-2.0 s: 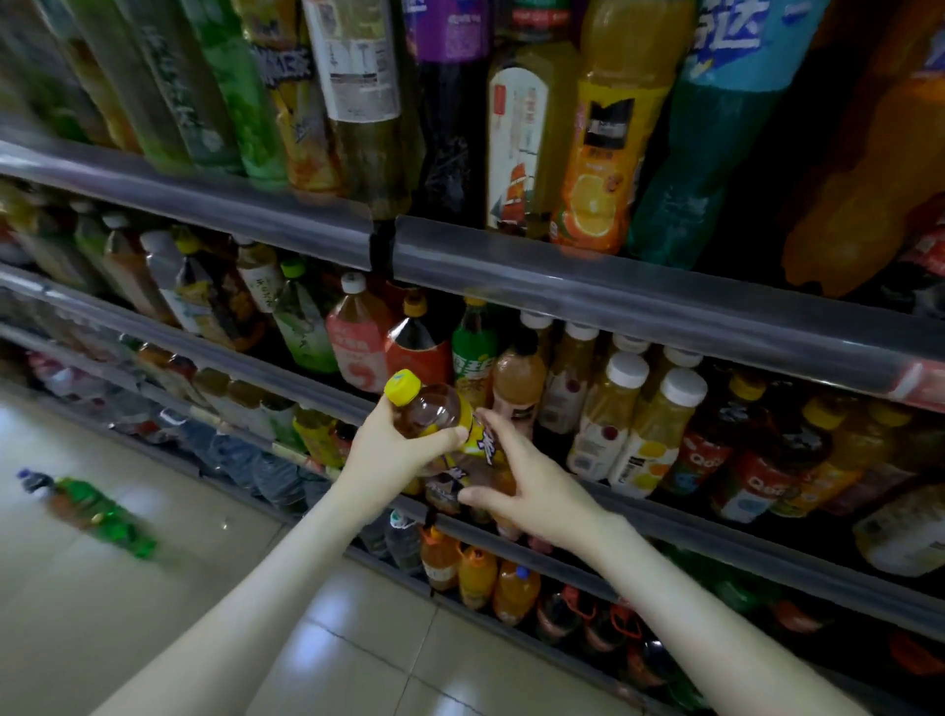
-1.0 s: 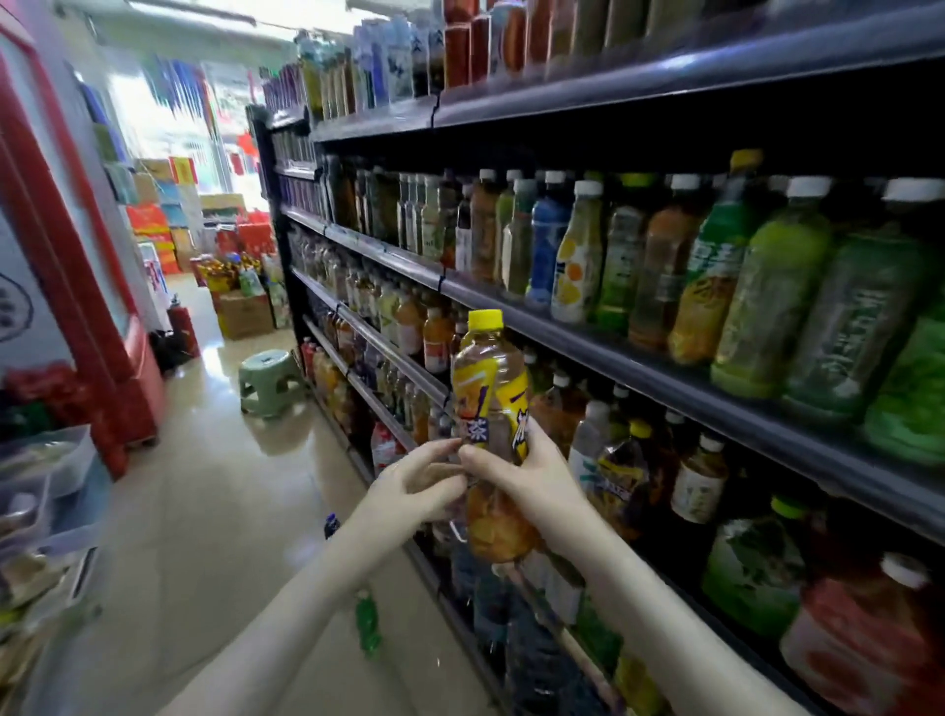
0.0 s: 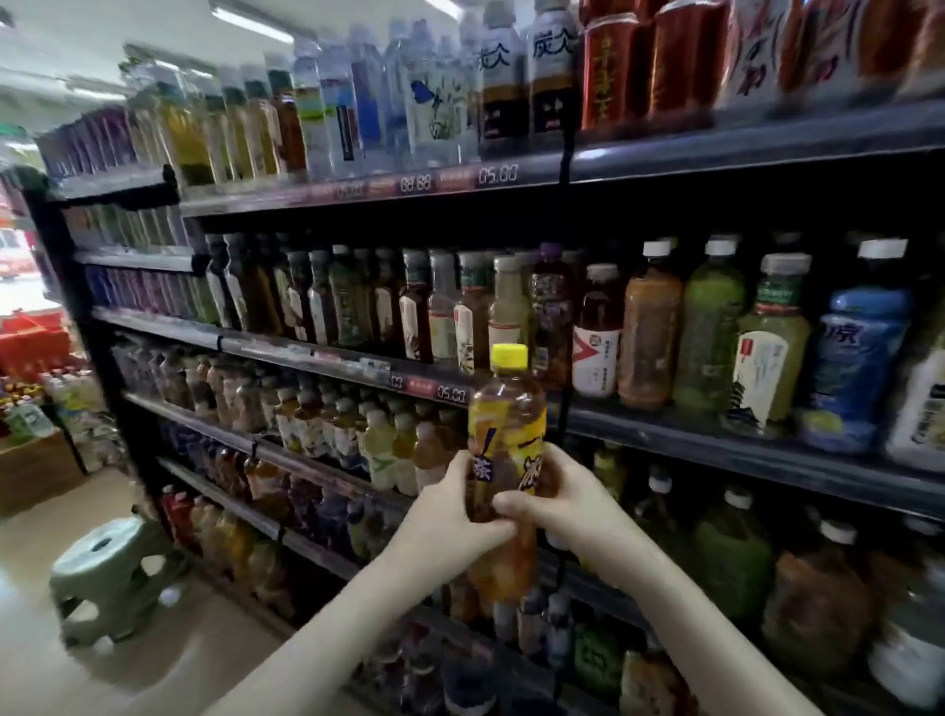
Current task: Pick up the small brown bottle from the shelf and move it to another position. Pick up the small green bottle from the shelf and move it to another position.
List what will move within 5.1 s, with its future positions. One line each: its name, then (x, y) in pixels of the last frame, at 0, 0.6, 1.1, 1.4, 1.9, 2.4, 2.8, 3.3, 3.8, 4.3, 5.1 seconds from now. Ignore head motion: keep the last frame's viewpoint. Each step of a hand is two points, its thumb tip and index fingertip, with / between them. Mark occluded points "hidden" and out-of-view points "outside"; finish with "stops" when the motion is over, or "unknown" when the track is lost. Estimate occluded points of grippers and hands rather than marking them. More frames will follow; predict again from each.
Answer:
iced tea bottle with yellow cap: (505, 469) outside outside outside outside stops
yellow juice bottle with white cap: (923, 399) (923, 399) (923, 399) (923, 399) (923, 399) (923, 399) (923, 399) (923, 399) (923, 399) (923, 399) outside
left hand: (518, 512)/(496, 451) outside outside outside outside/(526, 708) outside outside unknown
right hand: (488, 502)/(498, 457) (475, 713)/(494, 702) outside outside outside outside outside unknown

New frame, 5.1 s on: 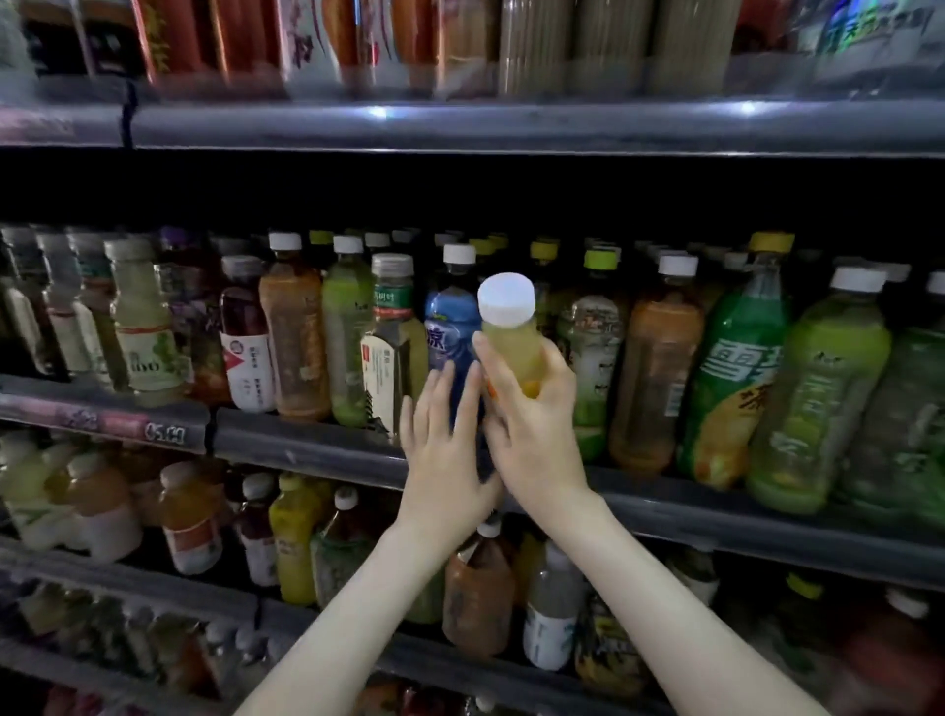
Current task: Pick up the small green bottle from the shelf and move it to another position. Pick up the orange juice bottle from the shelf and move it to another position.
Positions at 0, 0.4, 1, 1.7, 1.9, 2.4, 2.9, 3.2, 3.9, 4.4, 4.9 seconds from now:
yellow juice bottle with white cap: (512, 347) (671, 430) outside outside outside outside outside outside outside outside outside
left hand: (504, 447)/(468, 362) (639, 491)/(602, 430) outside outside outside outside outside outside outside outside outside
right hand: (489, 392)/(479, 326) (616, 491)/(697, 409) outside outside outside outside outside outside outside outside outside

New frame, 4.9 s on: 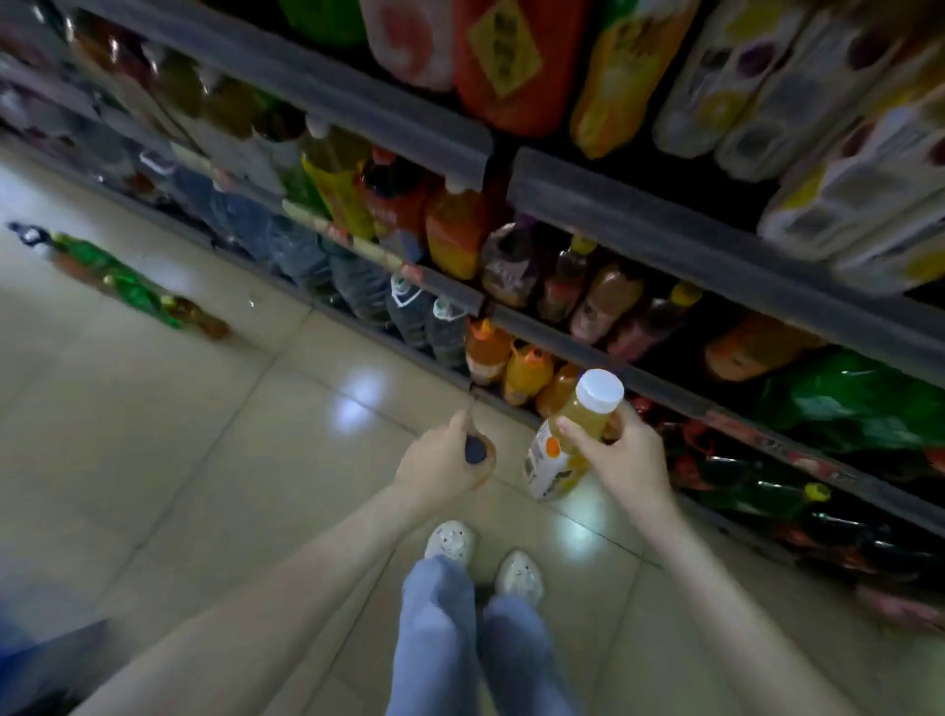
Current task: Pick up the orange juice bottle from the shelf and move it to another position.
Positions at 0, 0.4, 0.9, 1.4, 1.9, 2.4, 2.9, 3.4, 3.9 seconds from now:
yellow juice bottle with white cap: (570, 437) (501, 453) (518, 448) (905, 415) outside outside outside outside outside
peach juice bottle with black cap and pink label: (477, 453) (449, 484) (444, 479) (443, 490) stops
yellow juice bottle with white cap: (856, 170) (856, 170) (856, 170) (856, 170) (812, 138) (743, 143) (682, 101) (715, 85) (744, 86)
left hand: (485, 455)/(467, 437) (450, 485)/(440, 470) (457, 491)/(440, 472) (698, 401)/(708, 354) outside (927, 104)/outside (784, 36)/outside outside outside
right hand: (555, 425)/(573, 409) (491, 453)/(504, 441) (508, 447)/(525, 430) (890, 397)/outside outside outside outside outside outside

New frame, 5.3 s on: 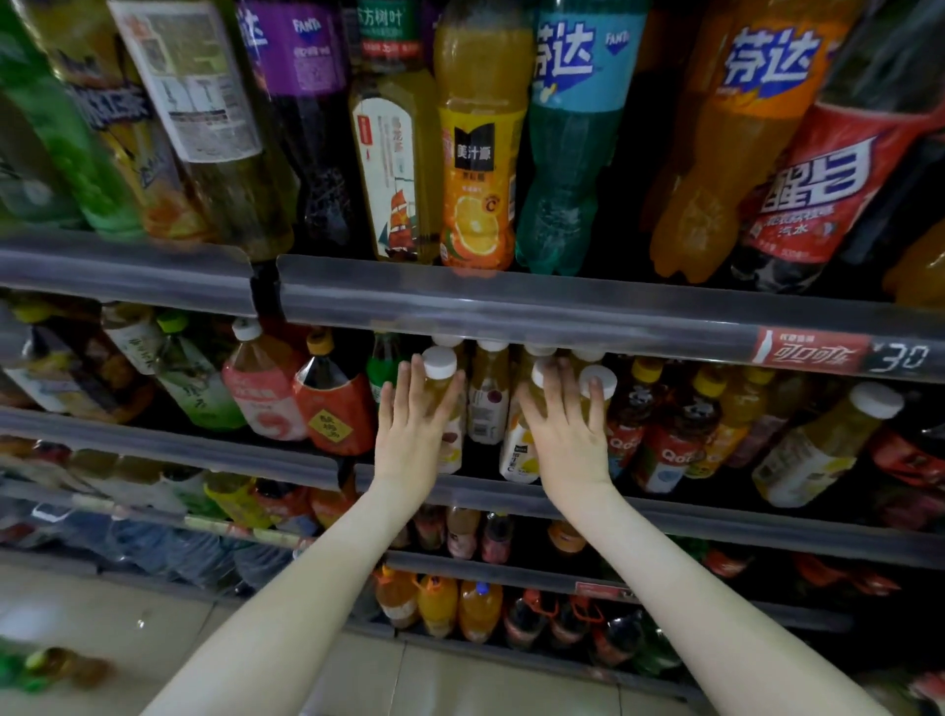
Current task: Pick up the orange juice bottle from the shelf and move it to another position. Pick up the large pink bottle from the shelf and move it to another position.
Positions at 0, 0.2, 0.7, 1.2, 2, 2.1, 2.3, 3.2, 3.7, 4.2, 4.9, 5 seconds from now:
peach juice bottle with black cap and pink label: outside outside outside outside (340, 617) (370, 585) (522, 544) outside outside outside outside (925, 485)
yellow juice bottle with white cap: (824, 447) (824, 447) (824, 447) (824, 447) (824, 447) (824, 447) (824, 447) (824, 447) (824, 447) (839, 453) (798, 470) (793, 477)
left hand: (437, 460)/(444, 379) (447, 489)/(434, 416) outside/(332, 672) outside (358, 667)/(346, 586) (394, 627)/(382, 537) (530, 601)/(523, 490) (784, 265)/(763, 182) (761, 439)/(795, 407) (853, 462)/(886, 401) (835, 448)/(799, 425) (834, 458)/(804, 434)
right hand: (553, 439)/(532, 398) (508, 480)/(481, 406) (438, 714)/(425, 682) outside (328, 635)/(339, 552) (345, 632)/(378, 524) (468, 580)/(541, 472) outside outside outside (923, 495)/outside (899, 492)/outside

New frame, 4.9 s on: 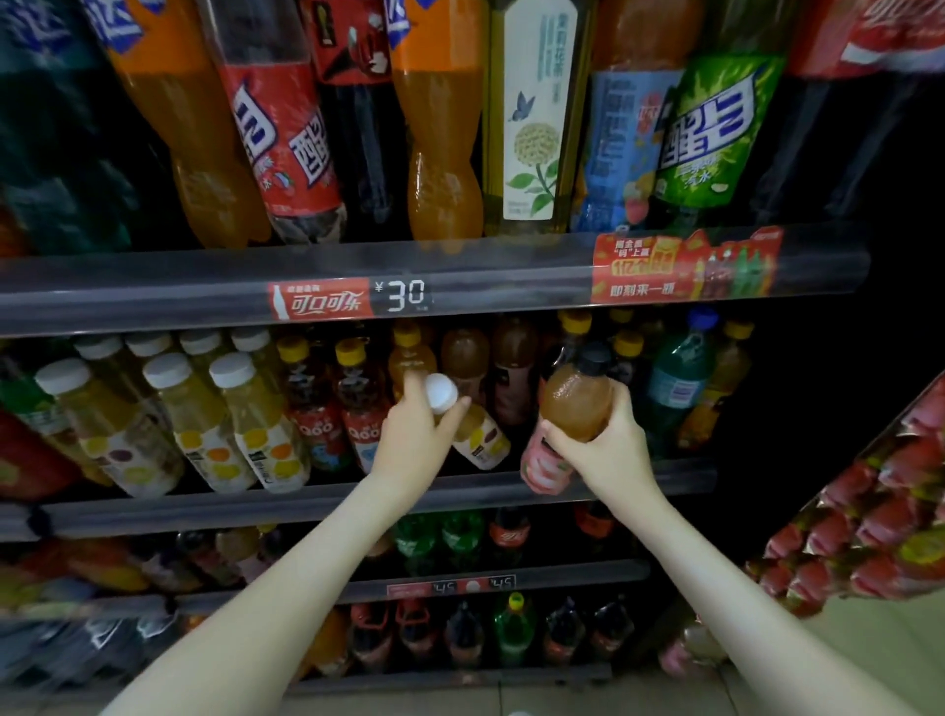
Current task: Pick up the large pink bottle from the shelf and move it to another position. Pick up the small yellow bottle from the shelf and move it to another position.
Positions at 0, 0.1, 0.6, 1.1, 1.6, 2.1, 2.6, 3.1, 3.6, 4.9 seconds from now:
peach juice bottle with black cap and pink label: (569, 416) (551, 415) (504, 402) (508, 415) stops
yellow juice bottle with white cap: (112, 428) (112, 428) (112, 428) (112, 428) (112, 428) (100, 423) (110, 426) (104, 423) (91, 425) (45, 431)
yellow juice bottle with white cap: (470, 424) (453, 431) (389, 448) (318, 488) (118, 501) (143, 437) (160, 415) (152, 414) (161, 420) (144, 423)
left hand: (464, 394)/(437, 379) (453, 404)/(425, 386) (375, 403)/(348, 380) (312, 451)/(290, 412) (15, 484)/(11, 419) (60, 463)/(63, 398) (99, 465)/(101, 397) (99, 464)/(103, 396) (99, 477)/(80, 392) outside
right hand: (541, 424)/(585, 379) (523, 425)/(569, 377) (479, 414)/(518, 363) (312, 518)/(326, 408) (68, 515)/(88, 491) (100, 449)/(138, 436) (116, 434)/(175, 394) (149, 459)/(121, 379) (177, 483)/(139, 398) (73, 428)/(75, 370)

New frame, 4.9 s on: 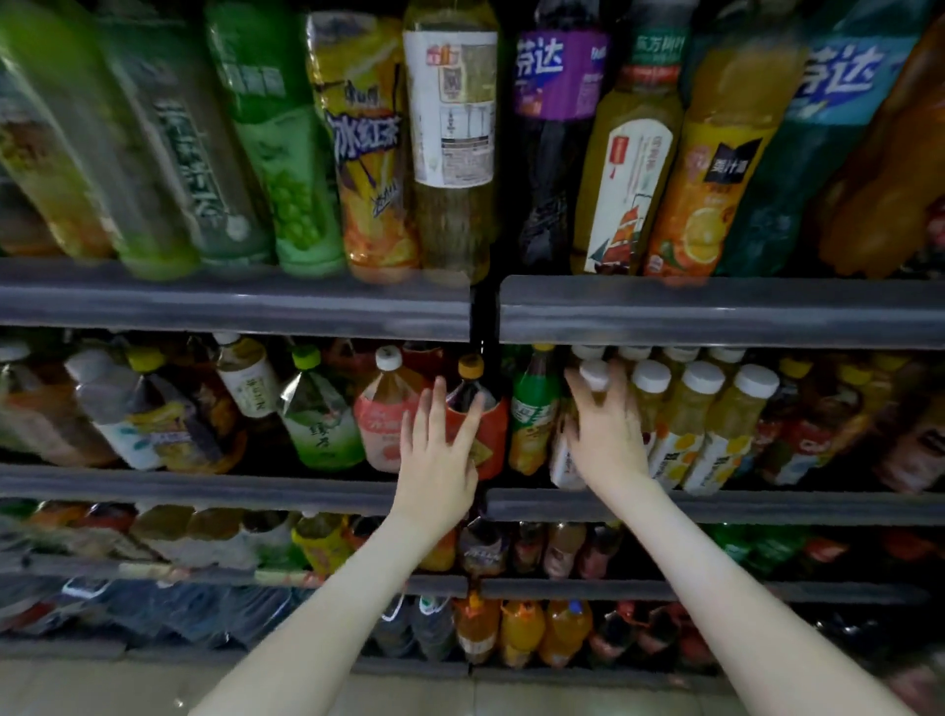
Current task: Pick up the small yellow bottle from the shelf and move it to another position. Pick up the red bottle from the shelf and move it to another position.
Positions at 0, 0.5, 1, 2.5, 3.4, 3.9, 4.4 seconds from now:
dark drink bottle with red label and orange cap: (474, 421) (469, 423) (466, 441) (475, 485) (434, 432) (411, 418) (393, 413)
large pink bottle with white cap: (388, 412) (388, 412) (388, 412) (401, 411) (356, 459) (255, 509) (189, 450)
left hand: (463, 466)/(472, 397) (437, 467)/(459, 407) (409, 484)/(405, 421) (407, 399)/(380, 376) (335, 430)/(301, 436) (240, 450)/(193, 471) (160, 408)/(122, 413)
right hand: (572, 422)/(572, 369) (460, 407)/(470, 343) (458, 462)/(460, 421) (467, 442)/(486, 437) (425, 427)/(442, 399) (402, 370)/(422, 348) (287, 401)/(324, 340)

